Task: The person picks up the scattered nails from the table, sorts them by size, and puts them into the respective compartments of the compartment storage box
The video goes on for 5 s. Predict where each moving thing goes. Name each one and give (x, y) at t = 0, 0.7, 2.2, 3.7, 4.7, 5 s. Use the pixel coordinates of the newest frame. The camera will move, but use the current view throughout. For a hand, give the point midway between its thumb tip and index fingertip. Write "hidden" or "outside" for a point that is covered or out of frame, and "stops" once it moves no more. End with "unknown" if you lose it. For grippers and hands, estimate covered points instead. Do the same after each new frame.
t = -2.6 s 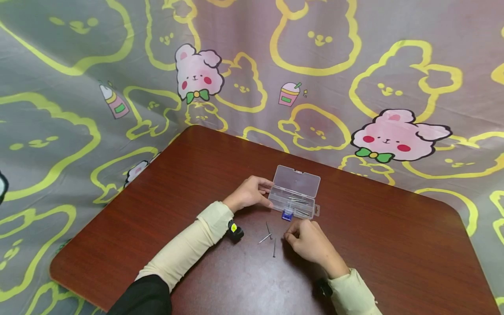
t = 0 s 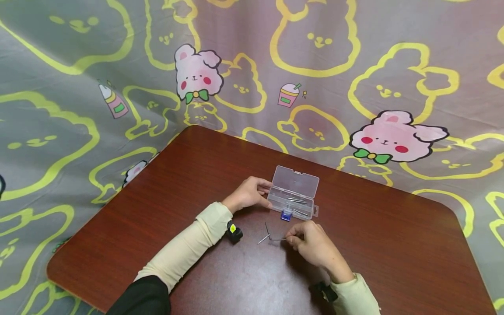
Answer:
long steel nail: (279, 240) (289, 229) (300, 206) hidden hidden hidden
right hand: (287, 240) (295, 231) (307, 208) (299, 215) (275, 235) (271, 235)

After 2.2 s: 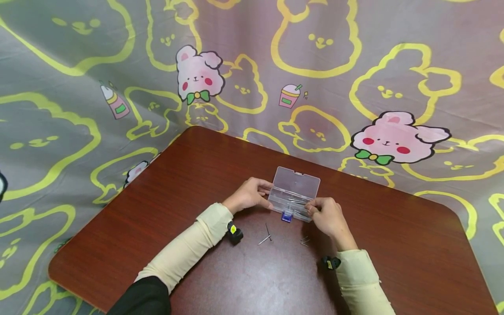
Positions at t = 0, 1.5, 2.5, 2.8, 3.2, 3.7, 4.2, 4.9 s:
long shiny steel nail: (265, 240) (265, 240) (265, 240) (265, 240) (265, 240) (263, 240) (262, 239) (273, 220)
right hand: (308, 209) (300, 216) (276, 236) (271, 236) (268, 238) (269, 239) (269, 239) (280, 223)

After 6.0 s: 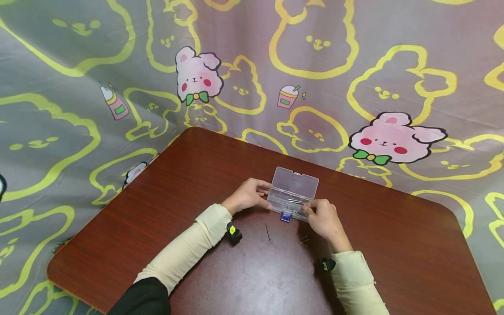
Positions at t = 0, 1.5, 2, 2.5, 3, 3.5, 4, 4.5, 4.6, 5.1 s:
long steel nail: (268, 232) (268, 232) (268, 232) (268, 232) (267, 232) (265, 227) (269, 219) (277, 212) (279, 211) (290, 206)
right hand: (305, 212) (295, 215) (284, 223) (273, 234) (271, 240) (275, 236) (278, 224) (285, 216) (288, 215) (296, 210)

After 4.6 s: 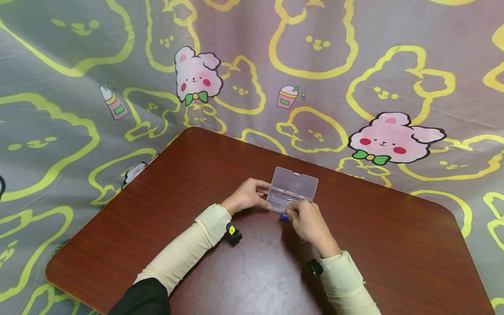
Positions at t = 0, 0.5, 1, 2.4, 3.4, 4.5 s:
long steel nail: (279, 211) (290, 206) (295, 205) (298, 209) hidden hidden
right hand: (288, 215) (296, 210) (301, 209) (305, 211) (306, 232) (308, 243)

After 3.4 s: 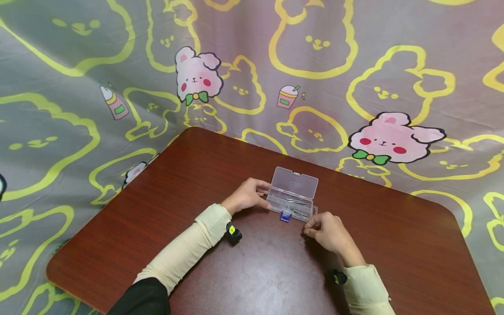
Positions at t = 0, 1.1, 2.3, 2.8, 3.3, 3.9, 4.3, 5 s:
short small nail: (303, 242) (304, 241) (301, 228) (296, 219) (291, 212) (286, 204) stops
right hand: (306, 232) (308, 242) (307, 228) (302, 219) (296, 213) (287, 204) (284, 201) (283, 201)

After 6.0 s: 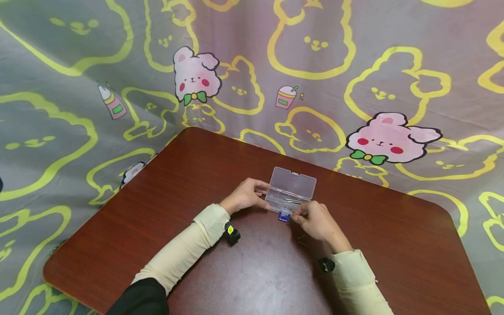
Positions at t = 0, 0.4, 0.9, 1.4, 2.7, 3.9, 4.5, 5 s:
short small nail: (300, 242) (300, 242) (300, 242) (300, 243) (288, 215) (280, 202) (278, 203) hidden
right hand: (294, 219) (296, 227) (302, 243) (303, 247) (291, 214) (281, 203) (278, 204) (287, 203)

